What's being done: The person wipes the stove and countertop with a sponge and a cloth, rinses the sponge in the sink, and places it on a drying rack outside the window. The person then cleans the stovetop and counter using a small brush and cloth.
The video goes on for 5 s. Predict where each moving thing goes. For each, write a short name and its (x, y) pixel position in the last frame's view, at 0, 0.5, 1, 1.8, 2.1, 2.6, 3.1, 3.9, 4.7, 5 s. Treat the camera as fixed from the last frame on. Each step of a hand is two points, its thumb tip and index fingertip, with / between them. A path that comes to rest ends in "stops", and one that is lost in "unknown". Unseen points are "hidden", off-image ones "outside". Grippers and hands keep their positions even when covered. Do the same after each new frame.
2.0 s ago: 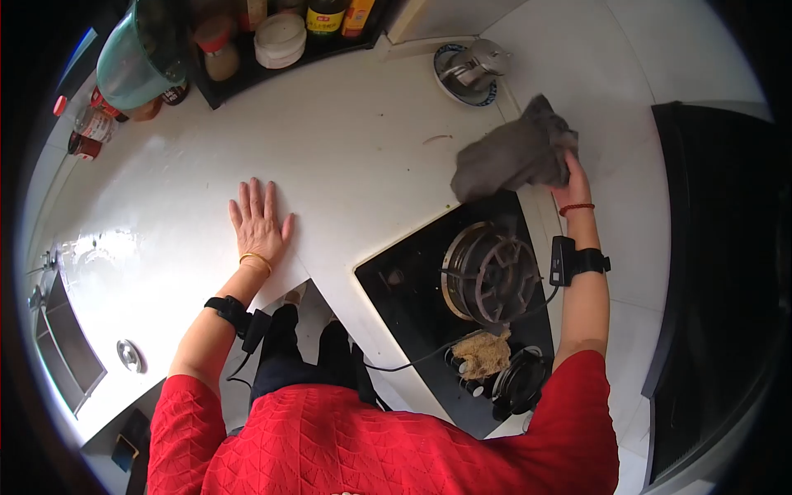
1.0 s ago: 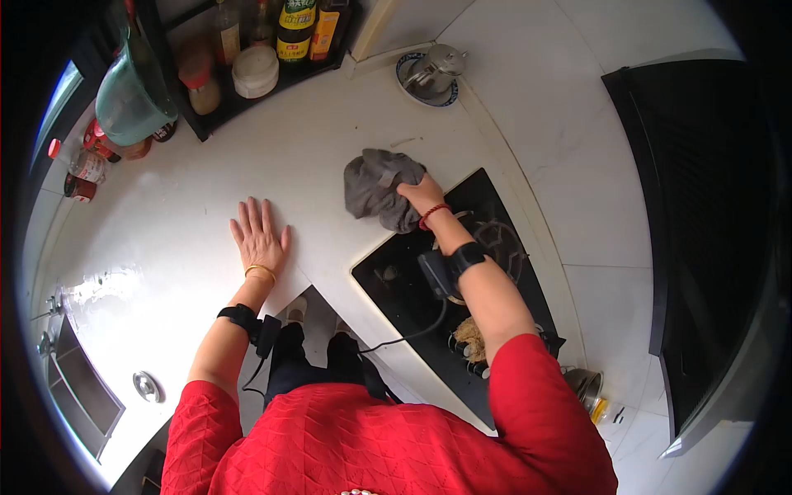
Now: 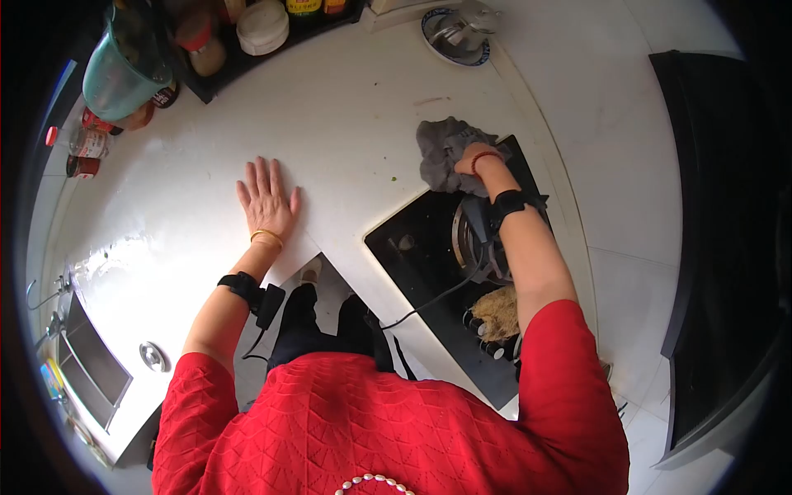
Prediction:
gray cloth: (450, 153) (420, 190) (463, 277) (422, 263) (426, 249) (437, 331) (336, 208) (411, 242) (448, 317) (448, 317)
tan loofah sponge: (496, 313) (496, 313) (496, 313) (496, 313) (496, 313) (496, 313) (496, 313) (496, 313) (496, 313) (510, 300)
right hand: (460, 169)/(472, 159) (432, 211)/(443, 205) (468, 319)/(495, 307) (446, 292)/(467, 275) (436, 261)/(461, 252) (441, 360)/(470, 340) (356, 240)/(384, 209) (422, 273)/(446, 253) (492, 344)/(505, 334) (497, 313)/(516, 309)

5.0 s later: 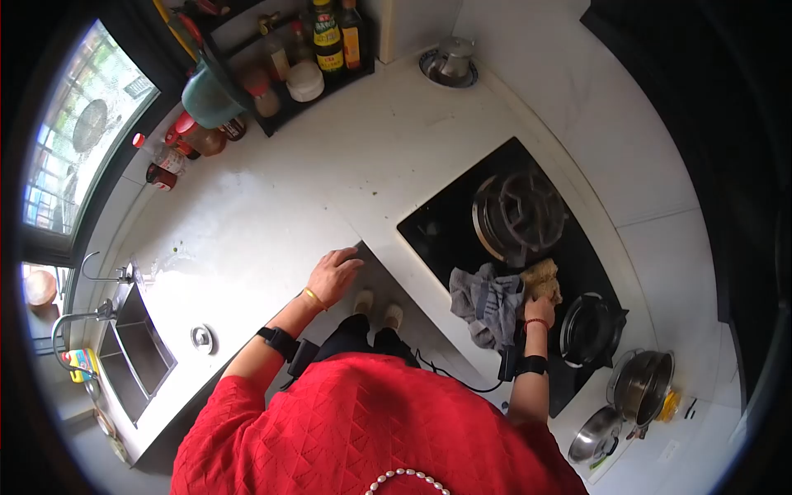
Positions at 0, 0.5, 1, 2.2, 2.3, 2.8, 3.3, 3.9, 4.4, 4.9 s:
tan loofah sponge: (541, 281) (586, 207) (514, 108) (442, 131) (449, 144) (428, 131) (433, 160) (443, 205) (321, 189) (337, 161)
left hand: (353, 273)/(360, 264) (261, 238)/(260, 221) (276, 224)/(265, 201) unknown
right hand: (530, 295)/(549, 291) (603, 218)/(611, 202) (511, 102)/(521, 104) (442, 140)/(442, 128) (449, 154)/(451, 144) (423, 138)/(429, 128) (430, 167)/(437, 161) (446, 203)/(459, 197) (327, 190)/(335, 182) (339, 158)/(336, 153)

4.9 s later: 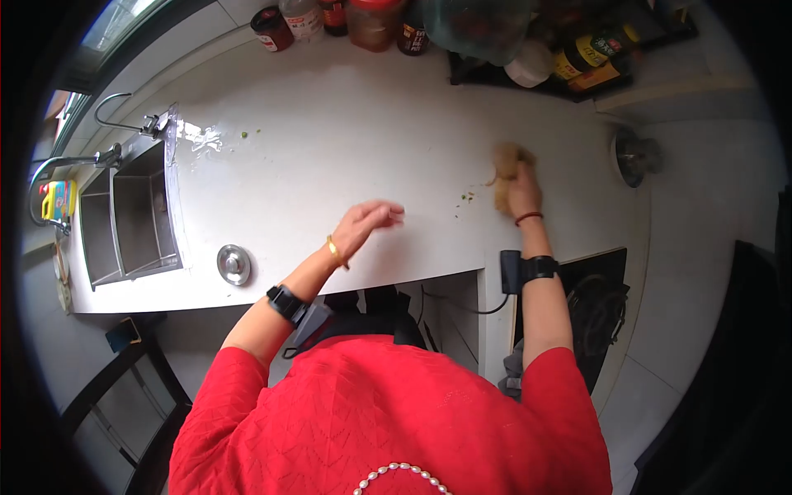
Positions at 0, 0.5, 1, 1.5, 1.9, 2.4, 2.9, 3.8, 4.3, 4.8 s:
tan loofah sponge: (509, 173) (443, 116) (487, 173) (390, 268) (383, 285) (422, 278) (356, 243) (227, 229) (306, 138) (162, 175)
small pile of food scraps: (467, 198) (467, 198) (467, 198) hidden hidden hidden hidden (117, 277) (163, 198) (175, 187)
left hand: (387, 210)/(400, 212) (407, 295)/(423, 303) (411, 268)/(431, 273) (393, 268)/(412, 266) (348, 286)/(362, 279) (199, 356)/(202, 354) (145, 374)/(142, 370) (106, 273)/(107, 268) (155, 188)/(161, 181) (163, 177)/(172, 169)
right hand: (516, 177)/(515, 167) (470, 120)/(458, 112) (501, 185)/(491, 170) (414, 283)/(400, 272) (391, 292)/(380, 272) (415, 282)/(425, 263) (350, 246)/(362, 232) (224, 242)/(232, 216) (306, 136)/(316, 122) (168, 180)/(163, 167)

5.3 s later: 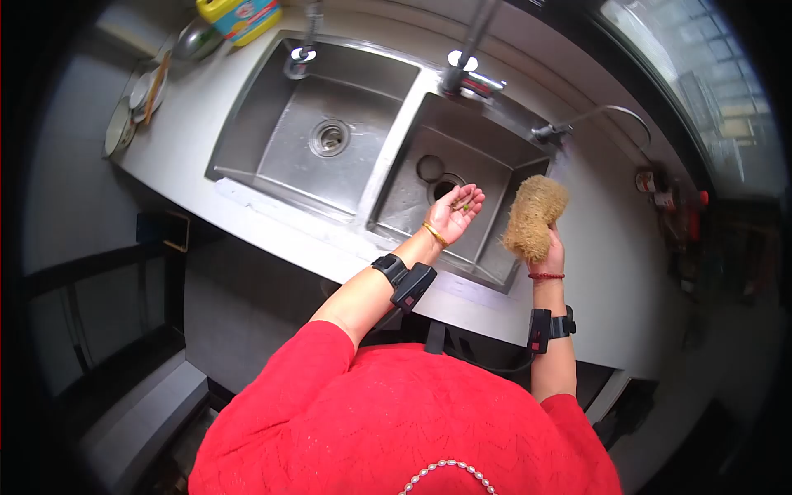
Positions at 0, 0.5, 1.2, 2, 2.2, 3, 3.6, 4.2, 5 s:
tan loofah sponge: (533, 217) (325, 191) (318, 115) (316, 137) (267, 142) (333, 140) (315, 134) (316, 112) (332, 85)
small pile of food scraps: (462, 203) (180, 237) hidden hidden hidden hidden hidden hidden hidden
chrome faucet handle: (485, 85) (485, 85) (485, 85) (485, 85) (485, 85) (485, 85) (485, 85) (486, 85) (501, 95)
left hand: (458, 186)/(473, 187) (169, 226)/(174, 218) (83, 235)/(86, 230) (148, 234)/(153, 232) (141, 226)/(145, 223) (160, 139)/(174, 130) (314, 116)/(320, 106) (312, 101)/(310, 96) (317, 95)/(320, 83)
right hand: (540, 228)/(540, 206) (328, 204)/(327, 173) (313, 119)/(327, 98) (309, 138)/(323, 122) (260, 141)/(274, 126) (334, 148)/(346, 131) (431, 81)/(438, 62) (485, 96)/(485, 64) (325, 89)/(350, 60)

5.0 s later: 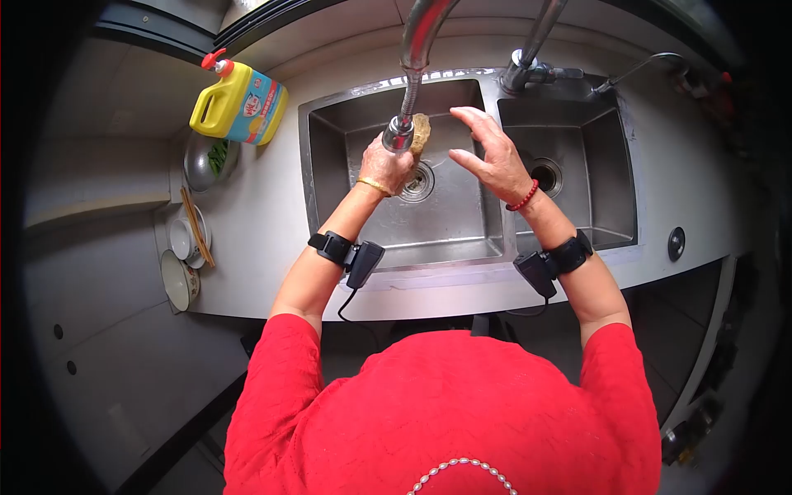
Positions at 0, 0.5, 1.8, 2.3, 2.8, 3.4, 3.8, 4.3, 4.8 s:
tan loofah sponge: (416, 136) (375, 157) (378, 180) (393, 177) (387, 184) (383, 152) (387, 168) (409, 239) (386, 176)
left hand: (408, 153)/(400, 138) (370, 163)/(368, 141) (371, 175)/(383, 159) (374, 171)/(379, 150) (366, 166)/(366, 163) (360, 153)/(368, 151) (324, 192)/(334, 188) (298, 219)/(294, 209) (388, 160)/(369, 148)
right hand: (453, 154)/(457, 112) (428, 159)/(423, 147) (424, 144)/(414, 143) (402, 165)/(407, 143) (398, 158)/(408, 151) (391, 166)/(391, 164) (389, 180)/(381, 178) (417, 224)/(410, 216) (388, 183)/(386, 150)

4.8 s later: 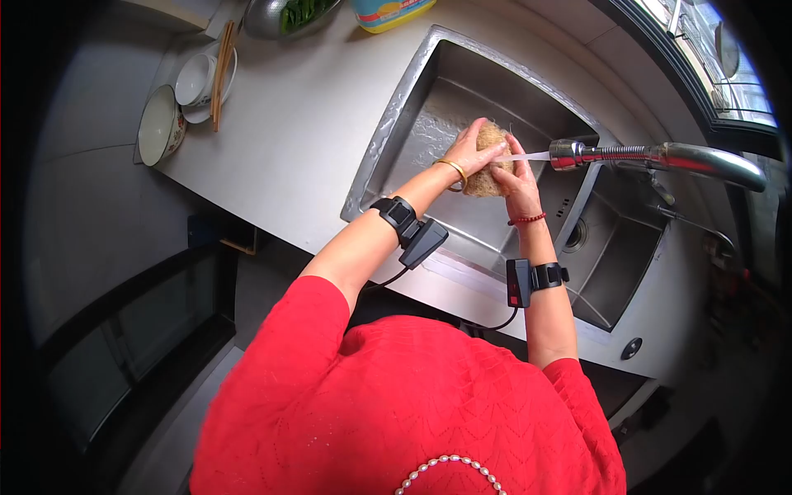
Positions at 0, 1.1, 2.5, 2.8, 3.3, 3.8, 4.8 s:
tan loofah sponge: (488, 160) (463, 218) (515, 170) (495, 173) (480, 181) (509, 136) (513, 217)
left hand: (502, 148)/(481, 118) (415, 130)/(415, 113) (391, 138)/(388, 104) stops
right hand: (495, 171)/(505, 137) (471, 207)/(460, 200) (517, 169)/(516, 159) (499, 178)/(495, 165) (478, 181)/(487, 168) (508, 147)/(507, 136) (521, 212)/(514, 201)

